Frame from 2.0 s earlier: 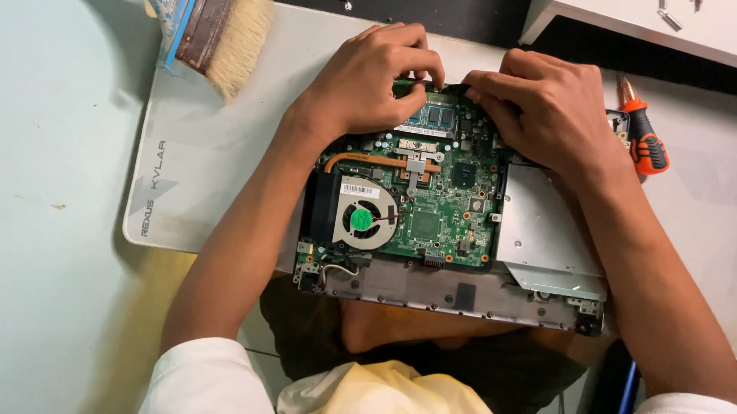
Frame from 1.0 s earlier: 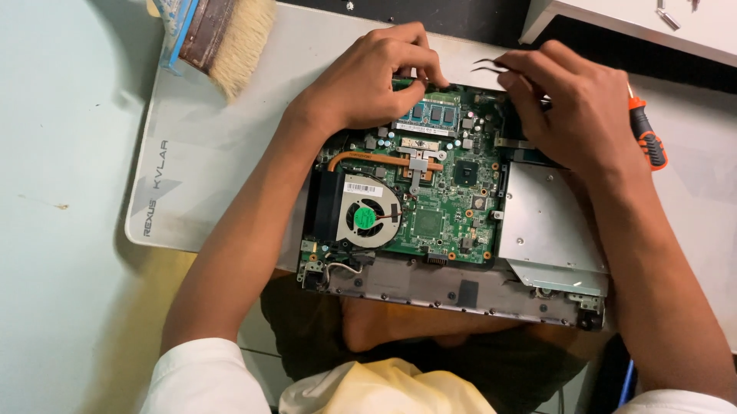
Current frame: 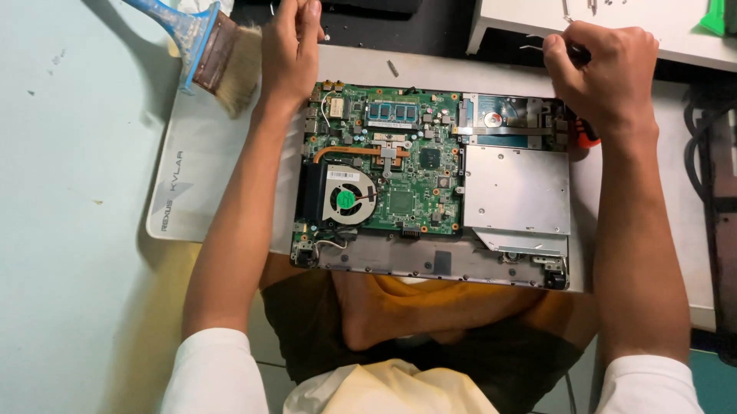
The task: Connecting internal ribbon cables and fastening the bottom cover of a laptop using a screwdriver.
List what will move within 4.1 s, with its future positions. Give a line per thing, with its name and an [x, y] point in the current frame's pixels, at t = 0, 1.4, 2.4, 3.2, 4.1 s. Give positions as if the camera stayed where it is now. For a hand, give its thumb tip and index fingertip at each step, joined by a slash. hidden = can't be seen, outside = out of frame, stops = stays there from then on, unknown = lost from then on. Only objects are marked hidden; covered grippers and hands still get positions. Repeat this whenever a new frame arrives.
black curved tweezers: [564, 51] [533, 62] [529, 67] stops
left hand: [315, 7]/[322, 15] [328, 10]/[328, 35] [317, 100]/[322, 93] [316, 108]/[315, 104] [320, 108]/[313, 107]
right hand: [553, 38]/[561, 48] [525, 63]/[532, 53] [525, 74]/[533, 56] [528, 75]/[535, 57] [531, 77]/[536, 57]

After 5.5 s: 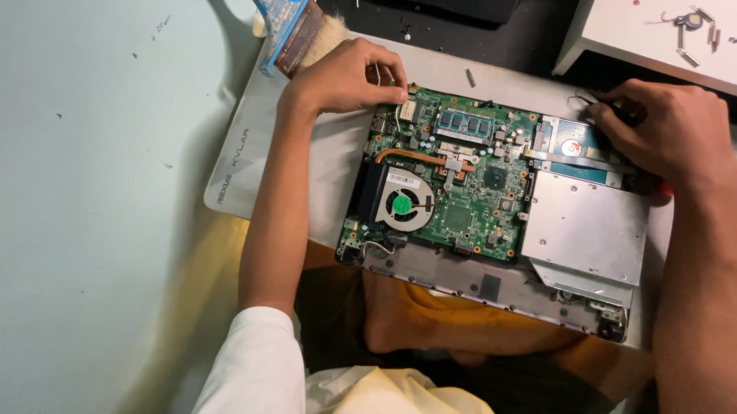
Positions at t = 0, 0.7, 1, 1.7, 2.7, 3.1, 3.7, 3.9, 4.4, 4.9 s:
black curved tweezers: [607, 105] [608, 105] [608, 105] [606, 106] [606, 105] [608, 106] [612, 101] [615, 99] [618, 95] [613, 108]
left hand: [401, 100]/[400, 97] [389, 102]/[384, 101] [390, 102]/[384, 102] [395, 98]/[388, 94] [393, 102]/[388, 100] [395, 105]/[386, 104] [400, 95]/[398, 105] [403, 97]/[400, 105] [402, 100]/[396, 105] [399, 104]/[399, 100]

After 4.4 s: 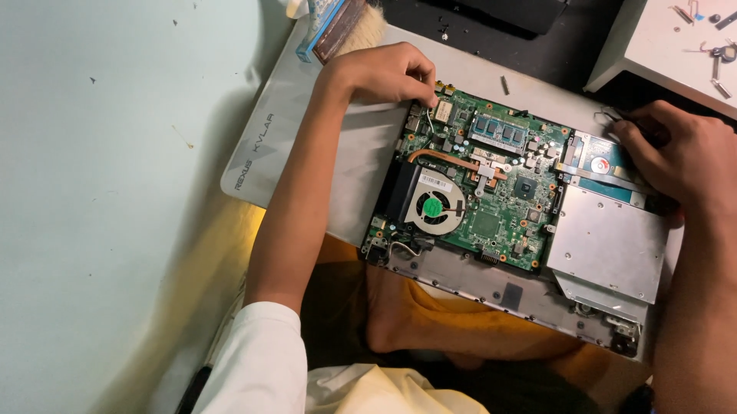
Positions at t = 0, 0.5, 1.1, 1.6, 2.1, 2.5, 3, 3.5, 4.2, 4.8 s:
black curved tweezers: [632, 122] [626, 133] [623, 135] stops
thin white antenna wire: [428, 115] [424, 119] [421, 121] [422, 123] [422, 127] stops
left hand: [430, 103]/[423, 108] [427, 106]/[427, 102] [426, 112]/[425, 105] [423, 113]/[430, 108] [423, 114]/[426, 110] [417, 107]/[422, 113] [418, 113]/[422, 121] stops
right hand: [625, 129]/[641, 117] [619, 136]/[637, 127] [618, 139]/[634, 127] [619, 142]/[634, 131] [618, 143]/[634, 133] [618, 144]/[635, 132] [612, 141]/[633, 134] [613, 139]/[635, 134] [617, 146]/[631, 139] [621, 143]/[633, 135]

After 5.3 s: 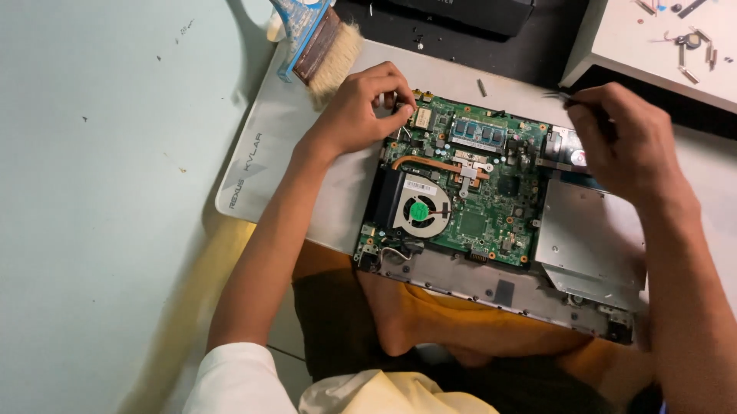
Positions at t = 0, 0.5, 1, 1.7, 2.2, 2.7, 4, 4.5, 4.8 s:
black curved tweezers: [587, 106] [464, 115] [462, 119] [465, 124] [464, 125] [463, 125] [459, 134] stops
thin white antenna wire: [404, 130] [410, 132] [414, 137] [415, 137] [418, 140] [418, 139] hidden hidden hidden
left hand: [408, 110]/[408, 110] [412, 114]/[410, 111] [414, 115]/[412, 114] [409, 112]/[408, 107] [413, 116]/[405, 112] [412, 116]/[407, 110] [411, 121]/[416, 111] stops
right hand: [575, 111]/[576, 103] [451, 113]/[446, 110] [442, 113]/[441, 112] [449, 115]/[439, 112] [447, 114]/[440, 113] [447, 114]/[439, 113] [449, 125]/[431, 115] stops

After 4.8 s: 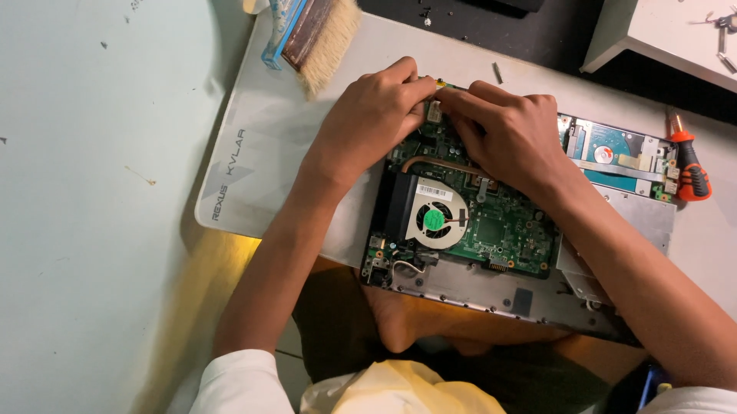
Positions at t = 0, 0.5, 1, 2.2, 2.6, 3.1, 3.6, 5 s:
black curved tweezers: [470, 120] [465, 118] [469, 118] [470, 117] [471, 117] [472, 118] [498, 89] [684, 39]
thin white antenna wire: hidden hidden [418, 128] [418, 127] [422, 130] [422, 129] hidden [400, 126]
left hand: [411, 108]/[427, 91] [416, 102]/[418, 94] [414, 102]/[419, 97] [410, 100]/[405, 100] [413, 107]/[407, 102] [412, 101]/[406, 101] [408, 114]/[418, 107] [382, 110]/[392, 116]
right hand: [460, 107]/[437, 96] [456, 104]/[439, 96] [456, 106]/[440, 99] [459, 104]/[441, 93] [458, 102]/[442, 93] [460, 103]/[442, 97] [479, 80]/[472, 70] outside/[663, 24]

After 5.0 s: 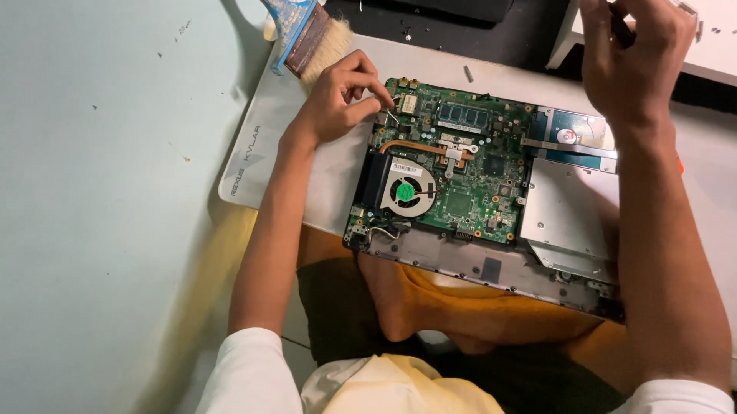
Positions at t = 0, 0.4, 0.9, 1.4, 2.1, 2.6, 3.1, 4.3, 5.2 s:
black curved tweezers: [620, 25] [629, 49] [623, 53] [643, 68] outside [703, 163] [690, 159] [671, 155] [689, 163]
thin white antenna wire: [390, 115] [393, 116] [390, 116] [387, 112] [399, 109] [410, 107] stops
left hand: [378, 106]/[386, 110] [372, 103]/[386, 111] [386, 107]/[386, 93] [384, 89]/[377, 91] [415, 115]/[391, 117] [430, 152]/[419, 151] [481, 202]/[493, 138] [533, 253]/[578, 178] [476, 222]/[487, 221]
right hand: outside/[599, 16] [602, 35]/[601, 26] [595, 41]/[597, 32] [621, 58]/[630, 57] [734, 151]/[736, 138] [690, 158]/[697, 154] [672, 150]/[685, 147] [644, 144]/[663, 151] outside

